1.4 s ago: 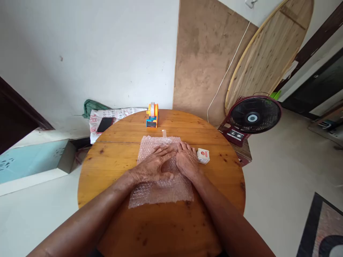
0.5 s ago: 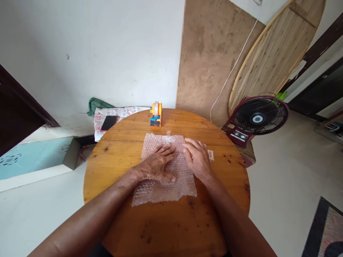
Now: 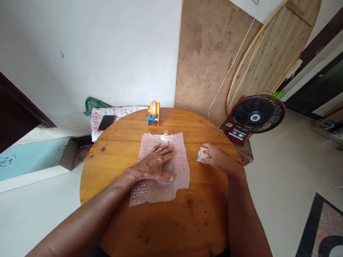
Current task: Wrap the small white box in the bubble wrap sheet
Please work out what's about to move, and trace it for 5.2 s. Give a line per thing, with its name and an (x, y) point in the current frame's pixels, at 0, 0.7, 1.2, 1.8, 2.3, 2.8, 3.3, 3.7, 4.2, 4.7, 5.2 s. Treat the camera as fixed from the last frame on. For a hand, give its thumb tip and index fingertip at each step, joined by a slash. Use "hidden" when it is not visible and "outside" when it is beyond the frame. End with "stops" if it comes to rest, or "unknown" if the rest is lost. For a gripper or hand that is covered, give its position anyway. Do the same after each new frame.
small white box with red logo: (204, 154) (164, 164) (171, 162) (168, 165) (165, 165) (163, 164) (164, 165) (165, 166) (167, 166) (170, 165) (170, 163)
bubble wrap sheet: (162, 169) (159, 171) (160, 171) (160, 168) (159, 170) (158, 171) (160, 170) (159, 171) (164, 171) (164, 157) (164, 157)
left hand: (172, 181)/(176, 153) (170, 181)/(177, 153) (170, 181)/(177, 154) (162, 157)/(171, 143) (164, 155)/(170, 145) (166, 149)/(170, 144) (166, 150)/(170, 145) (165, 147)/(168, 143) (157, 204)/(163, 187) (162, 172)/(161, 175) (165, 160)/(163, 160)
right hand: (204, 160)/(202, 149) (164, 173)/(161, 159) (172, 167)/(171, 159) (168, 174)/(167, 155) (171, 171)/(166, 159) (168, 171)/(166, 161) (168, 173)/(165, 159) (171, 174)/(166, 155) (175, 172)/(166, 156) (177, 154)/(169, 153) (173, 162)/(172, 163)

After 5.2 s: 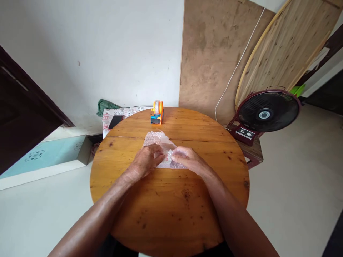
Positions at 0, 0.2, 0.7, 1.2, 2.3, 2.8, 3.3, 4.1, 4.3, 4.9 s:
small white box with red logo: (167, 157) (168, 157) (166, 160) (166, 161) (163, 163) (162, 163) (162, 163) hidden hidden hidden
left hand: (164, 155)/(163, 155) (166, 155)/(161, 156) (168, 157)/(161, 159) (167, 160)/(161, 160) (165, 157)/(163, 156) (155, 162)/(147, 164) (155, 160)/(143, 163) (159, 160)/(157, 148) (160, 159)/(156, 141) (163, 164)/(160, 161)
right hand: (171, 157)/(171, 158) (171, 156)/(171, 159) (173, 158)/(175, 161) (172, 159)/(174, 157) (170, 159)/(164, 162) (165, 162)/(165, 161) stops

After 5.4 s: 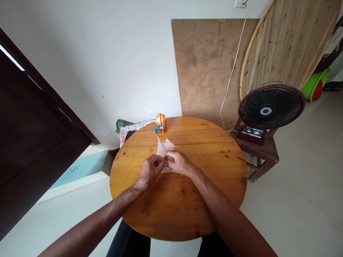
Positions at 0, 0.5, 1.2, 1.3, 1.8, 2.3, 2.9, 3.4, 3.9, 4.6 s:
left hand: (165, 163)/(165, 164) (161, 168)/(166, 168) (163, 169)/(170, 163) (164, 169)/(171, 163) (164, 169)/(171, 164) (163, 170)/(172, 164) (161, 168)/(166, 163) (157, 166)/(161, 159) (162, 161)/(161, 164) (165, 162)/(162, 165)
right hand: (165, 163)/(165, 161) (173, 161)/(169, 156) (173, 157)/(174, 157) (173, 156)/(175, 156) (175, 163)/(179, 165) (174, 160)/(177, 156) (169, 156)/(175, 145) (166, 166)/(165, 149) (165, 167)/(163, 148) (173, 151)/(173, 152)

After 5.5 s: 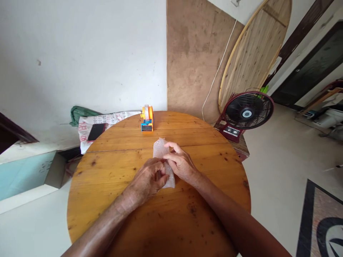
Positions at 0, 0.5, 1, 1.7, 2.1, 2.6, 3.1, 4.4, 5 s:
right hand: (169, 158)/(163, 161) (168, 161)/(164, 162) (168, 161)/(164, 165) (169, 165)/(166, 170) (175, 154)/(173, 151) (173, 154)/(171, 152) (169, 150)/(169, 153) (165, 150)/(171, 153) (166, 150)/(164, 146)

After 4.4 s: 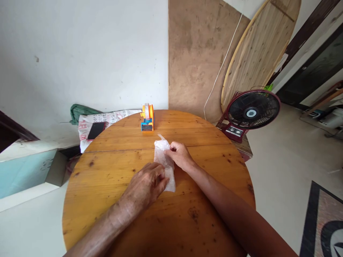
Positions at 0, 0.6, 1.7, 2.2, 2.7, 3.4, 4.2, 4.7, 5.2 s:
bubble wrap sheet: (165, 163) (165, 163) (162, 183) (163, 187) (162, 192) (164, 189) (170, 169) stops
right hand: (165, 151)/(171, 154) (166, 152)/(165, 147) (166, 181)/(173, 178) (168, 188)/(169, 191) (174, 200)/(162, 189) (174, 201)/(164, 180) (173, 169)/(171, 161) (177, 170)/(175, 159) (174, 170)/(172, 161)

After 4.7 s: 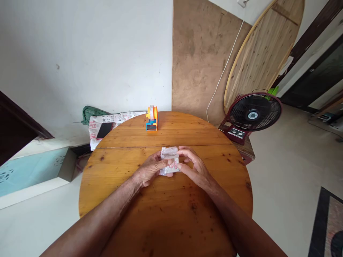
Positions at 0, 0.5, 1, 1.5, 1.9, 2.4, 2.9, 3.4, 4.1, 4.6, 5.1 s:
small white box with red logo: (170, 163) (171, 166) (174, 170) (176, 172) (173, 170) (169, 164) (172, 163) (169, 168) (170, 169) stops
bubble wrap sheet: (170, 161) (171, 163) (174, 167) (176, 170) (173, 168) (169, 164) (171, 164) (168, 169) (169, 169) stops
left hand: (174, 161)/(175, 154) (175, 162)/(175, 154) (178, 168)/(179, 160) (179, 172)/(181, 160) (176, 164)/(177, 158) (169, 156)/(172, 153) (169, 158)/(173, 154) (168, 155)/(170, 158) (173, 163)/(173, 158) (173, 164)/(174, 164) (173, 167)/(176, 167)
right hand: (178, 165)/(176, 155) (176, 165)/(173, 157) (184, 159)/(181, 149) (184, 159)/(179, 161) (180, 164)/(174, 164) (174, 171)/(169, 162) (174, 172)/(177, 149) (174, 173)/(172, 160) stops

